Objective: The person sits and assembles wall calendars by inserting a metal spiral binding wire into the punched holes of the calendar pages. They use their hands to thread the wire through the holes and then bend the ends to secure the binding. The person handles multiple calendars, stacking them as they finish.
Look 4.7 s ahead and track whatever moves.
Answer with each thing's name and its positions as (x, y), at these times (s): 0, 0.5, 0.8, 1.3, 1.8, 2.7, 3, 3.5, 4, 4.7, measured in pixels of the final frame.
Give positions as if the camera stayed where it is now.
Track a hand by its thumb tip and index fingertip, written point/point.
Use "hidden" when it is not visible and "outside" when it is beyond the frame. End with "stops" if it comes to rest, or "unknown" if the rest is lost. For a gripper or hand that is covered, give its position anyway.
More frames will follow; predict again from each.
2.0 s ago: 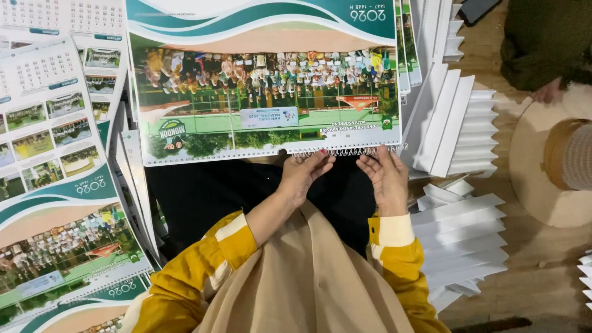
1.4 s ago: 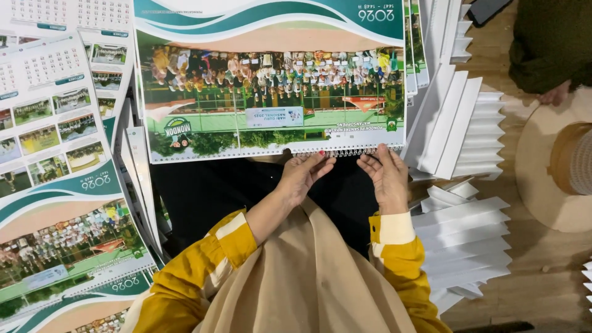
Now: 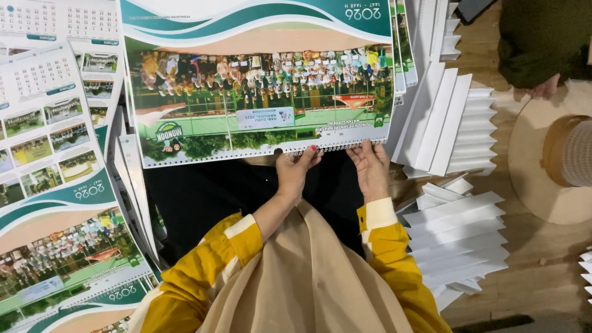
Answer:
left hand: (313, 149)/(313, 149) (315, 147)/(313, 150) (308, 148)/(300, 156) (310, 142)/(299, 152) (312, 145)/(296, 157) (311, 147)/(292, 157) (308, 145)/(291, 154) (307, 150)/(295, 157) (306, 152)/(287, 153) (319, 146)/(302, 155)
right hand: (366, 141)/(369, 146) (374, 140)/(374, 146) (379, 142)/(379, 146) (361, 144)/(361, 145) (373, 149)/(370, 146) (369, 150)/(372, 143) (374, 147)/(419, 146) (337, 152)/(341, 148) (353, 149)/(354, 159) (368, 145)/(366, 151)

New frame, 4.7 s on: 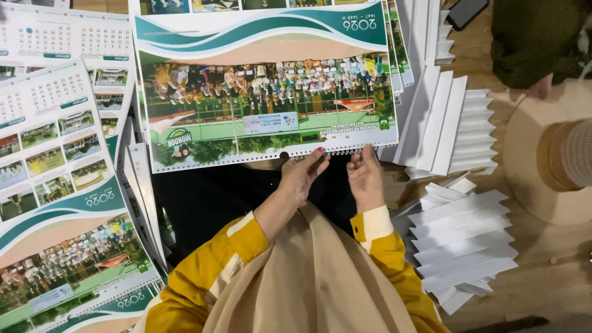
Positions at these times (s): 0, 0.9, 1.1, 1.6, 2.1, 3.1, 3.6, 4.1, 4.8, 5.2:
2026 wall calendar page set: (265, 78) (263, 77) (264, 76) (266, 76) (260, 76) (260, 68) (257, 59) (259, 73) (260, 71) (262, 65)
white spiral binding wire: (340, 152) (341, 149) (344, 148) (346, 148) (344, 148) (360, 144) (354, 172) hidden hidden hidden
left hand: (321, 148)/(305, 158) (337, 144)/(334, 150) (339, 146)/(334, 153) (339, 149)/(335, 153) (341, 145)/(338, 152) (355, 142)/(350, 142) (303, 184)/(303, 181) (320, 163)/(321, 128) (305, 155)/(306, 123) (308, 147)/(316, 126)
right hand: (369, 146)/(367, 152) (378, 136)/(375, 148) (388, 135)/(381, 145) (396, 132)/(391, 137) (390, 134)/(387, 138) (402, 130)/(393, 133) (418, 151)/(421, 141) (385, 173)/(390, 178) (411, 141)/(386, 135) (385, 136)/(382, 137)

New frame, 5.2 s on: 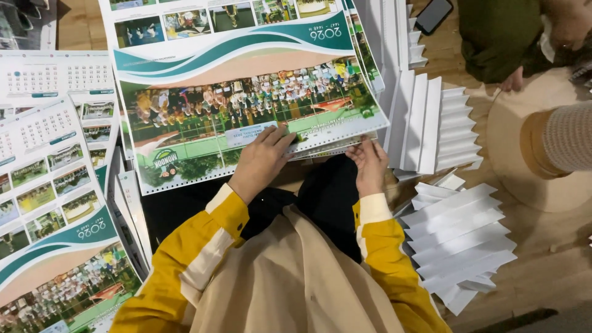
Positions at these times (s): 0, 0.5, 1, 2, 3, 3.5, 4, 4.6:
2026 wall calendar page set: (240, 83) (235, 80) (240, 89) (236, 86) (238, 63) (206, 56) (202, 29) (207, 36)
left hand: (290, 155)/(295, 134) (287, 159)/(296, 141) (274, 143)/(288, 128) (268, 165)/(269, 147) (109, 130)/(129, 141) (108, 91)/(89, 100) (48, 75)/(7, 74) (87, 83)/(49, 77)
right hand: (365, 138)/(362, 140) (411, 123)/(430, 109) (365, 146)/(357, 143) (431, 89)/(445, 65) (359, 53)/(364, 66) (335, 19)/(329, 9) (319, 29)/(339, 11) (329, 62)/(330, 60)

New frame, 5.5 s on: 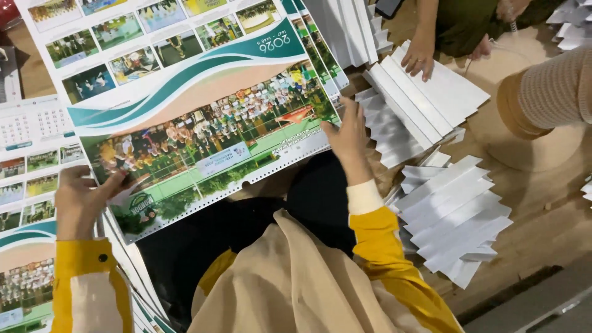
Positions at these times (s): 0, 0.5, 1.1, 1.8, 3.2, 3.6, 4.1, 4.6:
right hand: (322, 122)/(339, 101) outside (272, 174)/(284, 166) (333, 139)/(343, 120) (353, 133)/(358, 121) (367, 187)/(370, 174) (363, 190)/(365, 183) (357, 191)/(353, 192)

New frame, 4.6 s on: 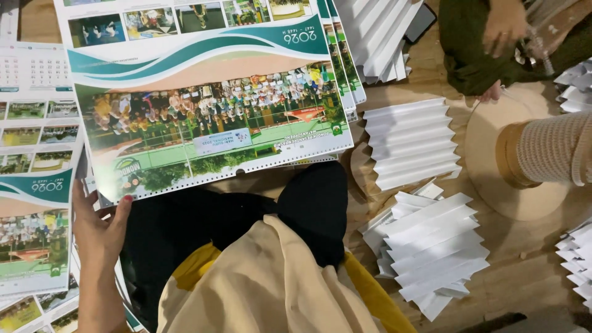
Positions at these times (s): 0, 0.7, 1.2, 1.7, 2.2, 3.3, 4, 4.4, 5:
2026 wall calendar page set: (205, 88) (203, 105) (203, 105) (203, 105) (203, 105) (203, 105) (205, 108) (205, 107) (207, 103)
white spiral binding wire: hidden (362, 158) (275, 187) (300, 182) (336, 184) (313, 172) (308, 166) stops
left hand: (125, 197)/(76, 179) (255, 213)/(251, 181) (261, 192)/(262, 182) (295, 184)/(295, 173) (314, 208)/(308, 179) (292, 176)/(297, 176) (283, 168)/(288, 176) (282, 168)/(289, 175) (282, 170)/(281, 175)
right hand: (349, 208)/(345, 208) (375, 177)/(352, 168) (314, 180)/(319, 172) (349, 174)/(344, 164) (335, 180)/(342, 167) (344, 161)/(340, 158) (341, 153)/(341, 160) (340, 153)/(339, 159) (338, 155)/(338, 164)

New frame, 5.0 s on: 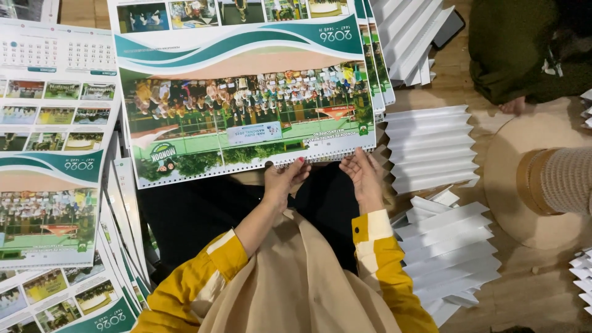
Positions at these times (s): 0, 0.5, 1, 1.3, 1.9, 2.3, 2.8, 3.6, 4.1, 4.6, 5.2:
2026 wall calendar page set: (245, 85) (245, 88) (244, 87) (245, 87) (243, 88) (247, 88) (248, 89) (261, 91) (263, 99) stops
white spiral binding wire: (326, 159) (326, 159) (323, 159) (324, 159) (323, 159) (322, 159) (326, 158) (339, 161) (343, 157) stops
white spiral binding wire: hidden hidden hidden hidden hidden hidden hidden hidden hidden (437, 252) (275, 167)
left hand: (303, 159)/(302, 164) (302, 158)/(304, 166) (297, 158)/(286, 164) (303, 159)/(287, 165) (291, 156)/(284, 169) (276, 161)/(275, 165) (282, 162)/(280, 165) (290, 169)/(284, 169) (290, 177)/(290, 173) (274, 183)/(278, 180) (252, 175)/(254, 161)
right hand: (358, 149)/(358, 158) (356, 151)/(359, 158) (337, 151)/(343, 158) (333, 151)/(337, 161) (343, 148)/(345, 155) (365, 147)/(358, 151) (374, 142)/(371, 146) (444, 219)/(454, 229) (427, 251)/(428, 263) (439, 246)/(441, 248) (313, 172)/(311, 165)

